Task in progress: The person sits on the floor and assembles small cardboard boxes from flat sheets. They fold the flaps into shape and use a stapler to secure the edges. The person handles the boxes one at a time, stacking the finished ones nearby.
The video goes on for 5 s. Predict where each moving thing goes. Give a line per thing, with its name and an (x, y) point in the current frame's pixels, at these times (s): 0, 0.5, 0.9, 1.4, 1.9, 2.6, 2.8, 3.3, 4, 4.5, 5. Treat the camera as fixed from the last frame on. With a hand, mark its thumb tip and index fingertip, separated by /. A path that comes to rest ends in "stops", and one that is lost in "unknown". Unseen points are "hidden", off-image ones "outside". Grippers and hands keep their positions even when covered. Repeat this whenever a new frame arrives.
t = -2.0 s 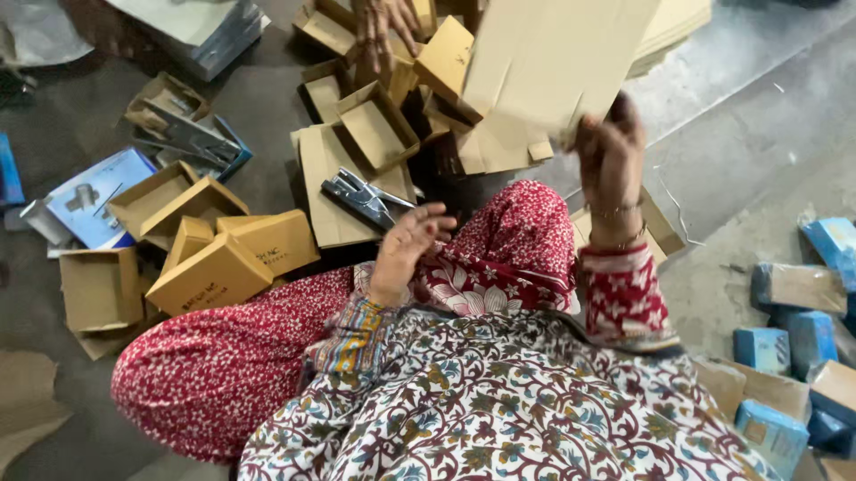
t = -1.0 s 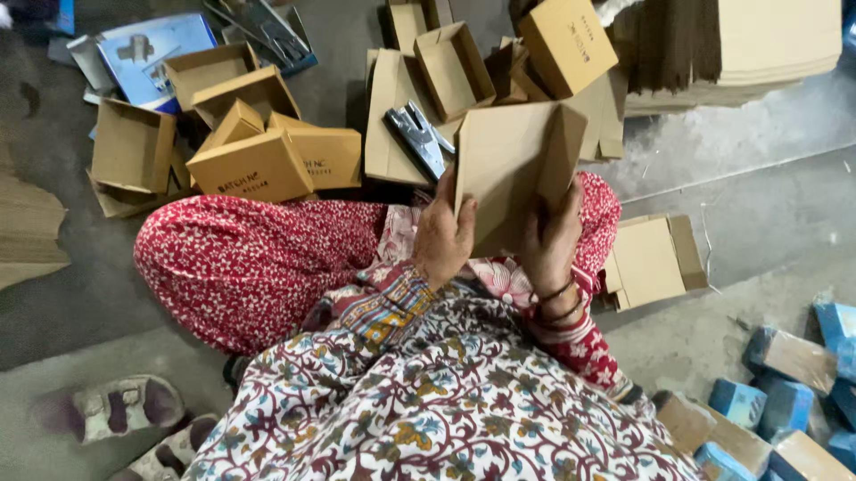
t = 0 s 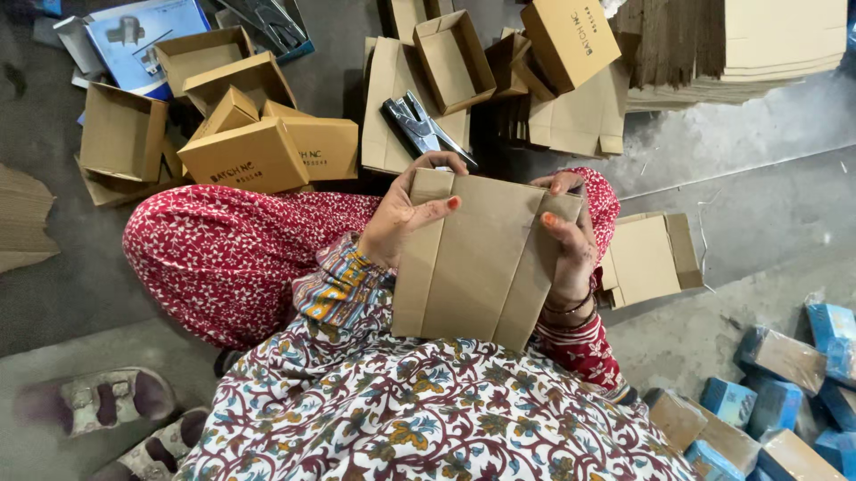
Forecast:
flat brown cardboard box blank: (481, 259) (480, 252) (479, 248) (494, 228) (469, 138) (483, 247) (483, 263) (594, 219) (648, 263) (676, 241) (676, 241)
flat brown cardboard box blank: hidden hidden hidden hidden hidden hidden hidden hidden hidden (723, 62) (746, 67)
left hand: (459, 206)/(459, 169) (454, 190)/(458, 164) (457, 193)/(449, 168) (432, 167)/(439, 137) (419, 156)/(413, 139) (452, 201)/(436, 190) (446, 211)/(427, 216) (411, 188)/(415, 135) (407, 192)/(415, 175) (402, 200)/(409, 188) (406, 199)/(412, 188)
right hand: (551, 222)/(556, 188) (550, 222)/(562, 187) (553, 207)/(562, 199) (573, 187)/(575, 172) (505, 243)/(510, 215) (547, 217)/(554, 214) (539, 212)/(548, 211) (603, 258)/(627, 231) (639, 272)/(693, 280) (723, 62)/(694, 84) (735, 86)/(718, 100)

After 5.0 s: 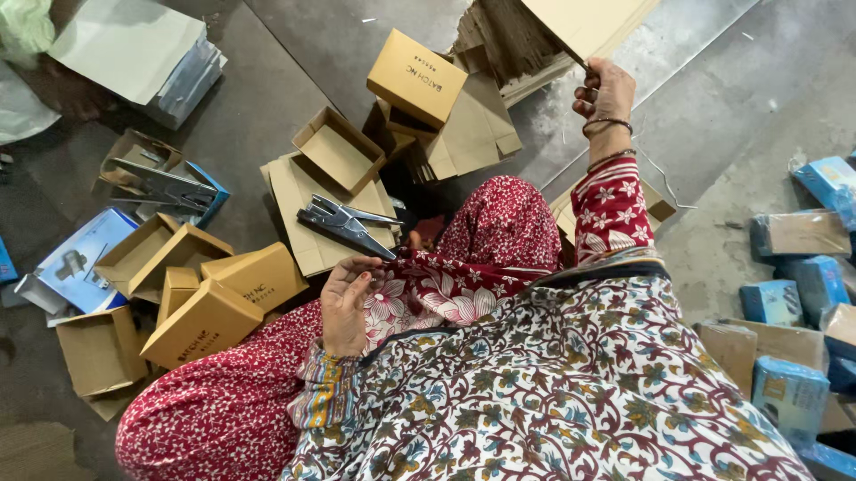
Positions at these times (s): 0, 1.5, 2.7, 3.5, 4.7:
flat brown cardboard box blank: (588, 16) (585, 19) (448, 213) (432, 223) (478, 272)
left hand: (367, 273)/(368, 260) (368, 274)/(368, 260) (403, 245)/(402, 224) (385, 244)/(385, 226) (430, 262)/(419, 226)
right hand: (589, 36)/(585, 52) (591, 21)/(630, 2) (553, 230)/(543, 204) (588, 238)/(582, 211) (520, 230)/(505, 196)

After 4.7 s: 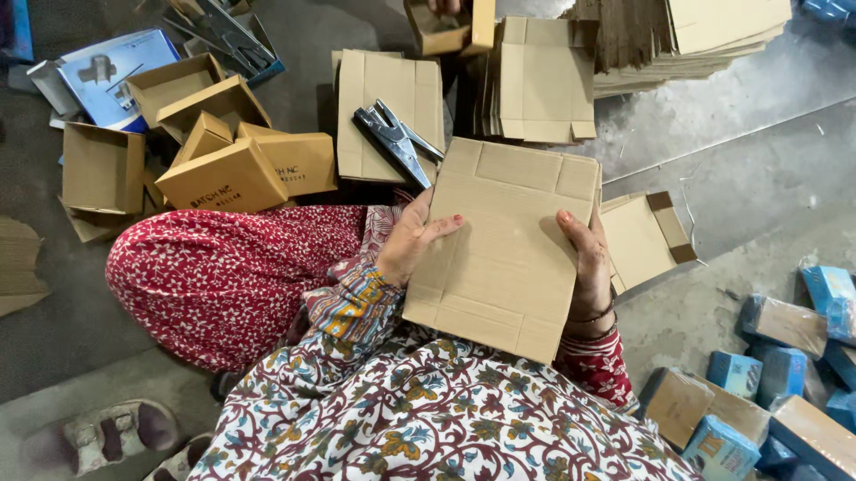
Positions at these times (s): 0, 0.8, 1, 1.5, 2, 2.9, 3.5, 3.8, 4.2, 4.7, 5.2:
flat brown cardboard box blank: (503, 247) (483, 231) (505, 223) (476, 234) (476, 254) (491, 132) (473, 261) (477, 261) (467, 247) (676, 245) (642, 242)
flat brown cardboard box blank: hidden (577, 206) (577, 206) (577, 206) (577, 206) (577, 206) (577, 206) (577, 206) (577, 206) (543, 234) (532, 232)
left hand: (459, 220)/(460, 182) (444, 214)/(439, 169) (462, 243)/(453, 180) (434, 196)/(433, 174) (446, 201)/(443, 180) (434, 192)/(421, 155) (440, 207)/(444, 201) (442, 220)/(431, 202) (417, 199)/(408, 187) (459, 229)/(453, 190) (475, 224)/(460, 187)
right hand: (567, 221)/(561, 184) (533, 232)/(540, 195) (525, 225)/(551, 193) (529, 241)/(546, 196) (546, 236)/(551, 203) (526, 221)/(526, 209) (545, 233)/(544, 212) (543, 222)/(547, 219) (518, 243)/(528, 199) (674, 274)/(707, 264) (632, 251)/(676, 239)

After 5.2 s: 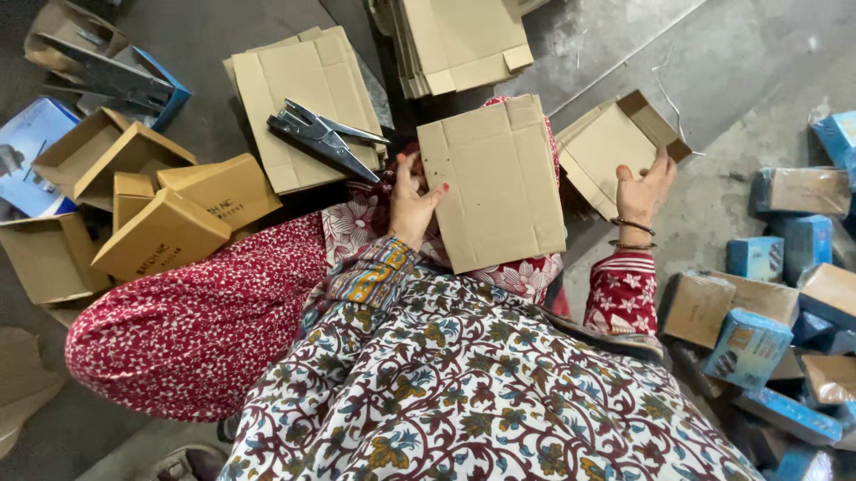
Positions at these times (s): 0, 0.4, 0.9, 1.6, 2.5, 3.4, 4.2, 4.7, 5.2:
flat brown cardboard box blank: (491, 183) (474, 183) (472, 162) (407, 239) (416, 239) (389, 90) (396, 240) (418, 237) (424, 240)
left hand: (448, 182)/(423, 149) (424, 171)/(417, 139) (431, 189)/(408, 142) (382, 223)/(371, 124) (389, 182)/(379, 167) (404, 194)/(370, 138) (377, 170)/(358, 146) (389, 177)/(381, 172) (385, 181)/(394, 159)
right hand: (621, 158)/(665, 131) (529, 147)/(545, 99) (502, 147)/(541, 103) (500, 196)/(498, 109) (504, 158)/(504, 143) (496, 128)/(503, 113) (489, 167)/(487, 160) (484, 159)/(482, 137) (472, 193)/(468, 174)

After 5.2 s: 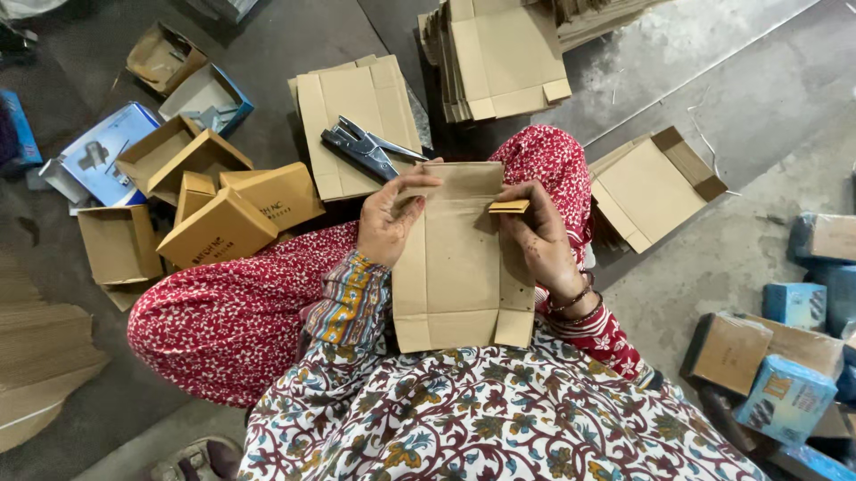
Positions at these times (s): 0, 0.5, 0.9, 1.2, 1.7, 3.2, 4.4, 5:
flat brown cardboard box blank: (463, 257) (459, 249) (635, 184) (653, 191) stops
flat brown cardboard box blank: hidden hidden hidden hidden hidden outside (446, 210) (494, 180)
left hand: (423, 201)/(434, 181) (413, 186)/(416, 158) (409, 191)/(404, 150) (414, 198)/(416, 174) (410, 211)/(415, 196) (402, 179)/(397, 149) (397, 182)/(382, 143) (440, 211)/(415, 168)
right hand: (506, 218)/(504, 200) (494, 231)/(510, 173) (656, 216)/(721, 176) (673, 206)/(736, 174) (670, 89)/(686, 77) (608, 66)/(614, 27) (491, 184)/(488, 147) (499, 193)/(527, 147)

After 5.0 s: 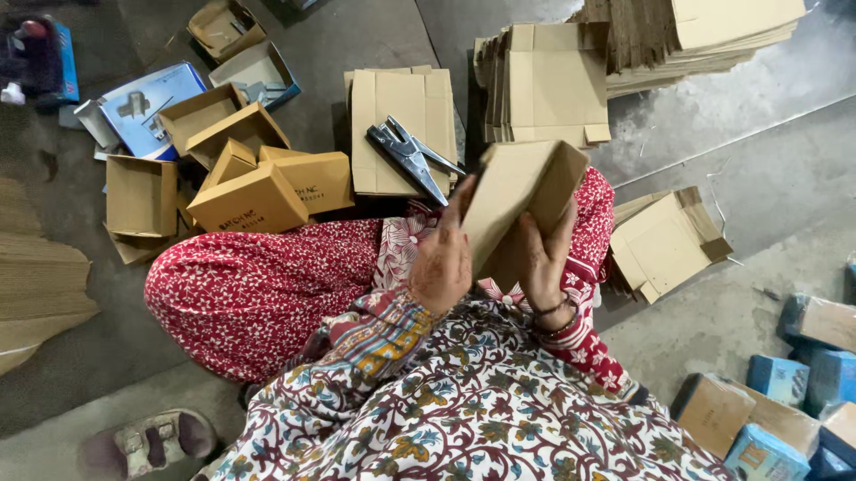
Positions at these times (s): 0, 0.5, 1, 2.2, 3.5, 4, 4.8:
flat brown cardboard box blank: (519, 207) (466, 242) (466, 261) (471, 267) (483, 230) (477, 255) (487, 267)
left hand: (461, 226)/(446, 180) (421, 227)/(425, 148) (435, 213)/(433, 171) (437, 208)/(426, 195) (443, 196)/(424, 141) (441, 194)/(442, 181) (457, 217)/(448, 185)
right hand: (521, 220)/(557, 182) (523, 241)/(545, 170) (525, 214)/(534, 179) (538, 208)/(538, 191) (545, 212)/(567, 135) (544, 227)/(551, 203) (537, 218)/(543, 187)

